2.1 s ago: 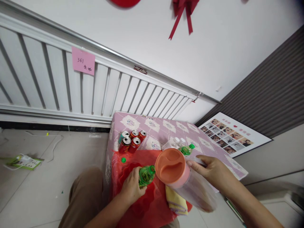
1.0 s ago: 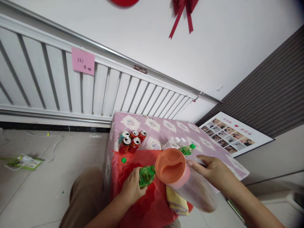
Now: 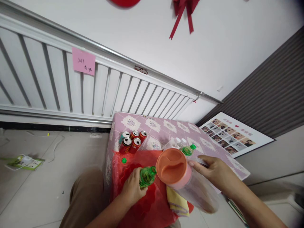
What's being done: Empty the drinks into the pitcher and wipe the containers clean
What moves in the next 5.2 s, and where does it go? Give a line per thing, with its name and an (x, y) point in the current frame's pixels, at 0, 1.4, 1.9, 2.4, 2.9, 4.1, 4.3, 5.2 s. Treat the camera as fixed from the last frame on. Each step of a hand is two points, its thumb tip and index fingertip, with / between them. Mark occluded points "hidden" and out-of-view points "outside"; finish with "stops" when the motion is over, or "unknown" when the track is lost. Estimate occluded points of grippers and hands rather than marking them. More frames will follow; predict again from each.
clear pitcher with orange lid: (186, 181) (187, 182) (187, 182) (189, 182) (188, 183) (188, 183) (185, 184) (167, 151)
right hand: (187, 161)/(200, 171) (188, 162)/(200, 172) (188, 162)/(201, 173) (190, 161)/(202, 173) (189, 161)/(200, 172) (189, 162)/(200, 173) (189, 166)/(202, 176) (185, 151)/(181, 159)

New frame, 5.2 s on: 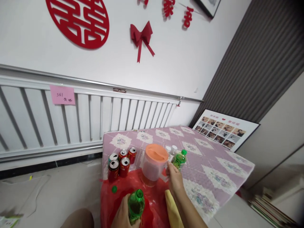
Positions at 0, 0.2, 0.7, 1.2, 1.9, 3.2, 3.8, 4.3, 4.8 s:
clear pitcher with orange lid: (154, 165) (148, 162) stops
green plastic bottle: (135, 207) (135, 206) (135, 207) (135, 207) (136, 207) (135, 208) (135, 208) (135, 208) (137, 199)
green bottle cap: (114, 189) (114, 189) (114, 189) (114, 189) (114, 189) (113, 189) outside (156, 216) (142, 190)
left hand: (134, 222)/(130, 194) (135, 218)/(129, 194) (133, 221)/(130, 194) (135, 220)/(134, 194) (135, 223)/(134, 195) (119, 190)/(116, 188) outside outside/(131, 215) (138, 211)/(135, 187)
right hand: (168, 161)/(168, 170) (161, 160)/(158, 167) (165, 176)/(164, 174) unknown

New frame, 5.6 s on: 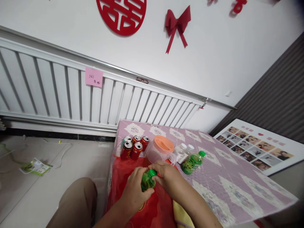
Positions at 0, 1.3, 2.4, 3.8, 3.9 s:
right hand: (155, 177)/(148, 176) (157, 176)/(148, 172) (147, 171)/(151, 162) (167, 176)/(168, 166) (177, 178)/(179, 170)

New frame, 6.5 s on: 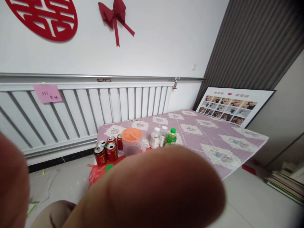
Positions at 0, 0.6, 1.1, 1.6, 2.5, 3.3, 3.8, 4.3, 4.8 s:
green bottle cap: (110, 167) (110, 167) (110, 167) (114, 166) hidden (116, 165) (112, 167) stops
yellow towel: hidden hidden (162, 191) (160, 188) (94, 173) (124, 173) (104, 189) (108, 207) (118, 202)
right hand: (168, 182)/(169, 175) (166, 182)/(168, 174) (165, 181)/(170, 175) (161, 181)/(166, 177) (112, 156)/(114, 150) (133, 175)/(142, 165) (113, 190)/(122, 174) (113, 211)/(115, 197) (137, 181)/(137, 174)

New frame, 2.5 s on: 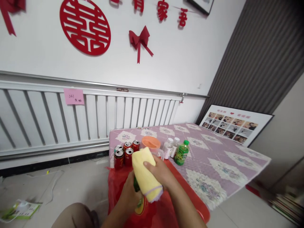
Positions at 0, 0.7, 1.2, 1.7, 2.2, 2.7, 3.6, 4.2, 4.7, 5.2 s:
green plastic bottle: (136, 186) (139, 188) (139, 192) (138, 190) (138, 187) (137, 187) (137, 187) (137, 187) (135, 186) (137, 189)
yellow towel: (146, 174) (163, 175) (147, 188) (145, 207) (160, 199) (149, 211) (152, 209) (150, 203) (152, 193) (152, 209)
right hand: (145, 161)/(143, 156) (164, 180)/(170, 172) (146, 192)/(155, 178) (144, 213)/(147, 199) (169, 185)/(164, 180) (153, 193)/(153, 183) (153, 192)/(150, 185) (150, 187)/(147, 180) (153, 177)/(151, 170) (151, 192)/(148, 185)

